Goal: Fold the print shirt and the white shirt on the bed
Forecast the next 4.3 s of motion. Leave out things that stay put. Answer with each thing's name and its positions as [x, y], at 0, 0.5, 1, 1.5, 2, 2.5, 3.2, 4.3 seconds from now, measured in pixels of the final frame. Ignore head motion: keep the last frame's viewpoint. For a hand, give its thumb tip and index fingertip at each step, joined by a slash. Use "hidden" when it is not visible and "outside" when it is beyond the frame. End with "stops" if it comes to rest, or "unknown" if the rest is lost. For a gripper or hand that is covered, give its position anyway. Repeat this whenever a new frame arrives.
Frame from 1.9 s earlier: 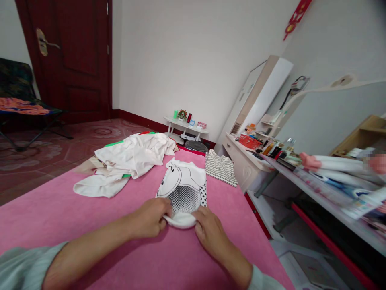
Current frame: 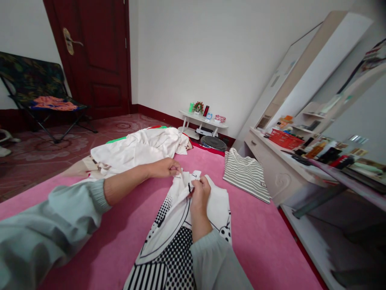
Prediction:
black-and-white print shirt: [182, 230] [183, 228] [182, 229] [181, 229] [182, 228] [181, 230] [186, 231] [191, 236]
left hand: [179, 174]/[180, 177] [191, 168]/[188, 173] [180, 188]/[185, 180] [189, 183]/[193, 183] [182, 172]/[169, 182] [182, 174]/[180, 168] [198, 192]/[197, 193] [199, 202]/[196, 184]
right hand: [194, 181]/[196, 182] [194, 181]/[195, 181] [195, 181]/[197, 183] [193, 180]/[195, 181] [192, 180]/[195, 182] [188, 179]/[190, 179] [211, 176]/[213, 172] [206, 204]/[210, 188]

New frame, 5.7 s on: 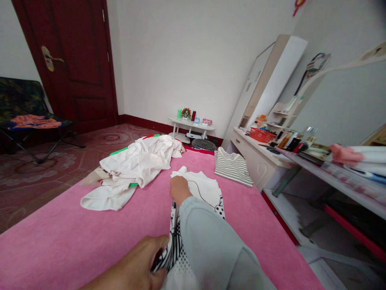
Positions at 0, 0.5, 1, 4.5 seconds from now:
black-and-white print shirt: [196, 197] [176, 174] [200, 216] [212, 210]
left hand: [167, 274]/[170, 266] [173, 201]/[174, 193] outside [232, 254]/[233, 244]

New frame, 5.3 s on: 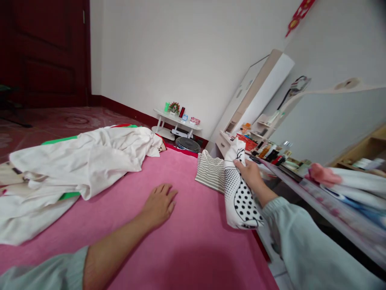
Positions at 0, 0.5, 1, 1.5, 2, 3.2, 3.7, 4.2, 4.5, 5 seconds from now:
black-and-white print shirt: [239, 189] [212, 173] [216, 171] [213, 168] [215, 168] [216, 177] stops
white T-shirt: [93, 158] [93, 158] [93, 158] [93, 158] [93, 158] [93, 158] [93, 158] [93, 158] [96, 161] [85, 178]
left hand: [175, 202]/[178, 193] [175, 201]/[179, 192] [175, 201]/[178, 192] [175, 201]/[178, 192] [175, 201]/[178, 192] [175, 207]/[177, 194] [160, 239]/[165, 215] [92, 172]/[86, 154] [68, 177]/[74, 166] [85, 148]/[81, 148]
right hand: [235, 161]/[236, 165] [222, 161]/[222, 167] [231, 172]/[233, 173] [208, 173]/[209, 173] [204, 176]/[203, 177] [187, 203]/[194, 194] [191, 208]/[188, 204] stops

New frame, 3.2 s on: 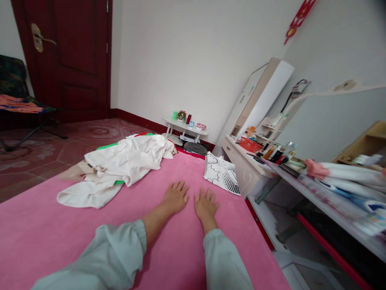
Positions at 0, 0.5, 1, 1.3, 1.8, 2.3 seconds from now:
white T-shirt: [131, 156] [131, 156] [131, 156] [135, 159] [139, 166] [171, 204]
left hand: [189, 196]/[189, 187] [180, 216]/[181, 201] [132, 167]/[126, 155] [118, 170]/[120, 163] [137, 149]/[133, 149] [210, 281]/[216, 269]
right hand: [198, 194]/[203, 188] [202, 198]/[199, 195] [202, 198]/[199, 196] [202, 199]/[199, 197] [202, 198]/[199, 196] [215, 193]/[210, 193]

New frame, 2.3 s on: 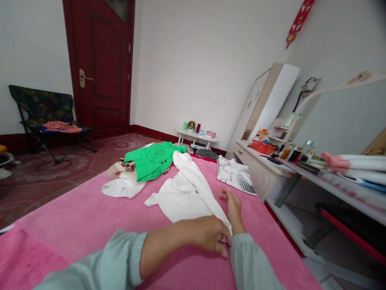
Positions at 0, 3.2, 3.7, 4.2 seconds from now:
white T-shirt: [188, 193] hidden [178, 231] [222, 218]

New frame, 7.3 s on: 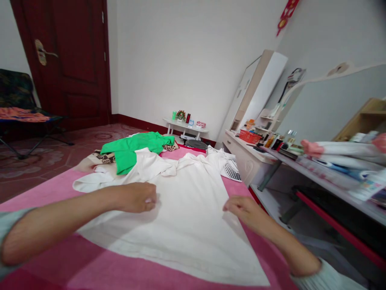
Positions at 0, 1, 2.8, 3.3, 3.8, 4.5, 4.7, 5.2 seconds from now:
white T-shirt: [181, 209] [175, 198] [185, 190] [183, 189] [180, 187] stops
left hand: [150, 207]/[151, 208] [161, 154]/[159, 149] [178, 167]/[176, 162] stops
right hand: [228, 206]/[224, 215] [191, 185]/[187, 185] [205, 157]/[205, 152] [199, 157]/[203, 152] [188, 155]/[188, 150] [184, 156]/[184, 153] [185, 157]/[186, 155] [177, 157]/[180, 153]

